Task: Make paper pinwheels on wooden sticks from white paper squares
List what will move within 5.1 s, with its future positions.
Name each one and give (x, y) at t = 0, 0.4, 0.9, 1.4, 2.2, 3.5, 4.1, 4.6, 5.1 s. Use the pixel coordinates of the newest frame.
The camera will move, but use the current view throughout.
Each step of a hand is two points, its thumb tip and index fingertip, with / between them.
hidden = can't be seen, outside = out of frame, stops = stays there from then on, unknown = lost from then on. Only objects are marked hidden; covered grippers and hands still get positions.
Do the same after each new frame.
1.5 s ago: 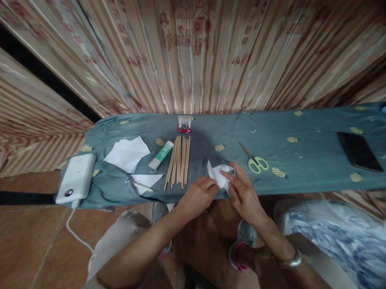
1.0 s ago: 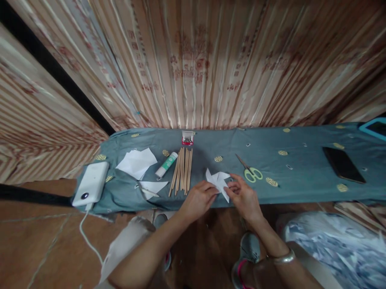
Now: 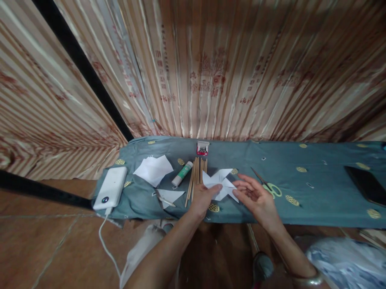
white paper pinwheel: (221, 185) (217, 185) (174, 161) (172, 162) (177, 163) (223, 181) (231, 182) stops
left hand: (225, 185)/(221, 182) (221, 185)/(220, 184) (177, 160)/(176, 159) (174, 162)/(174, 161) (179, 164)/(179, 163) (230, 185)/(226, 183) (239, 186)/(234, 184) stops
right hand: (235, 190)/(237, 177) (234, 175)/(232, 176) (203, 150)/(200, 150) (202, 150)/(201, 151) unknown

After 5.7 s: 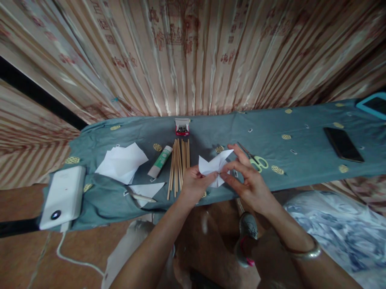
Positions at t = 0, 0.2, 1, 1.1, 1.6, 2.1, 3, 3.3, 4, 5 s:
white paper pinwheel: (215, 167) (215, 167) (216, 167) (217, 167) (217, 169) (219, 173) (218, 174) stops
right hand: (222, 175)/(222, 176) (222, 175)/(222, 176) (223, 174)/(222, 175) (222, 174)/(223, 175) (223, 173)/(220, 166) (221, 177)/(223, 175) stops

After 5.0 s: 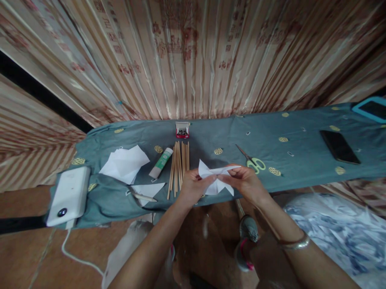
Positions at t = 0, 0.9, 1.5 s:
white paper pinwheel: (217, 176) (211, 174) (234, 169)
left hand: (221, 177)/(216, 175) (214, 173)/(210, 174) (191, 170)/(192, 161)
right hand: (216, 179)/(219, 175) (212, 175)/(214, 170) (235, 171)/(236, 165)

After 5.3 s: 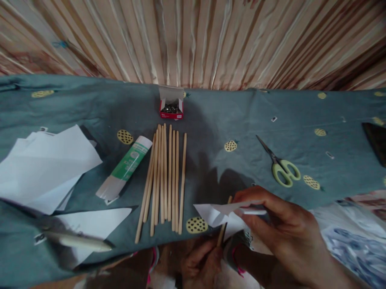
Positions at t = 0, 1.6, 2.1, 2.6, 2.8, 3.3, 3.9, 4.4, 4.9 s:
white paper pinwheel: (226, 215) (218, 186) (217, 186) (216, 186) (215, 187) (215, 182) (271, 200) (306, 150) (304, 132)
thin wooden stick: (223, 230) outside outside outside outside (238, 286) outside (272, 241) (265, 208)
metal thumbtack: hidden hidden hidden hidden hidden hidden (272, 197) (306, 150) (305, 130)
left hand: (221, 243)/(222, 240) outside/(239, 288) outside/(236, 272) outside/(237, 270) outside/(236, 267) outside/(237, 263) unknown
right hand: (239, 210)/(234, 208) (216, 182)/(215, 174) (214, 181)/(213, 173) unknown

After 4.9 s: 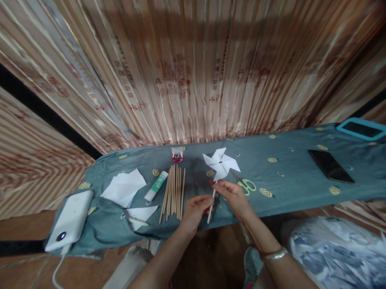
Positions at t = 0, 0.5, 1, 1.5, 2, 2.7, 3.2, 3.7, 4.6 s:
white paper pinwheel: (221, 163) (214, 162) (213, 161) (211, 161) (211, 160) (213, 160) (213, 159) (215, 159) (216, 160)
thin wooden stick: (213, 195) (207, 193) (205, 191) (206, 190) (205, 190) (207, 189) stops
metal thumbtack: (221, 162) (214, 162) (213, 161) (211, 161) (211, 160) (213, 159) (213, 159) (215, 159) (216, 160)
left hand: (216, 199)/(214, 199) (210, 198)/(207, 199) (208, 197)/(206, 196) (209, 196)/(206, 195) (209, 196)/(206, 195) (211, 197)/(207, 195) stops
right hand: (214, 185)/(214, 190) (236, 172)/(236, 174) (226, 171)/(227, 174) (214, 176)/(218, 182) (226, 169)/(226, 180) (227, 171)/(228, 173) (219, 175)/(222, 179) (214, 176)/(216, 182) (232, 170)/(233, 173)

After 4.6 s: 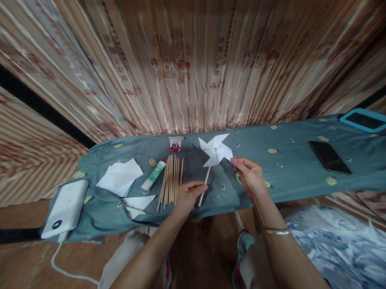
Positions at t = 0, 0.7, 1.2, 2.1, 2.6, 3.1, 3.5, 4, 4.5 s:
white paper pinwheel: (215, 150) (217, 150) (227, 158) (230, 158) (229, 156) (229, 157) (229, 158) (225, 158) (228, 154)
thin wooden stick: (206, 179) (207, 179) (211, 185) (211, 178) (209, 172) (209, 173) (211, 176) (214, 177) (214, 173)
metal thumbtack: (215, 149) (217, 150) (227, 157) hidden hidden hidden hidden hidden hidden
left hand: (210, 186)/(206, 184) (211, 187)/(206, 185) (213, 194)/(209, 191) (209, 184)/(209, 185) (204, 178)/(207, 180) (204, 178)/(207, 181) (206, 181)/(208, 186) (214, 181)/(216, 184) (212, 178)/(216, 180)
right hand: (231, 160)/(232, 164) (231, 159)/(229, 163) (236, 158)/(234, 159) (230, 158)/(229, 156) (229, 156)/(229, 156) (227, 156)/(230, 156) (226, 157)/(228, 156) (224, 157)/(224, 156) (229, 154)/(228, 153)

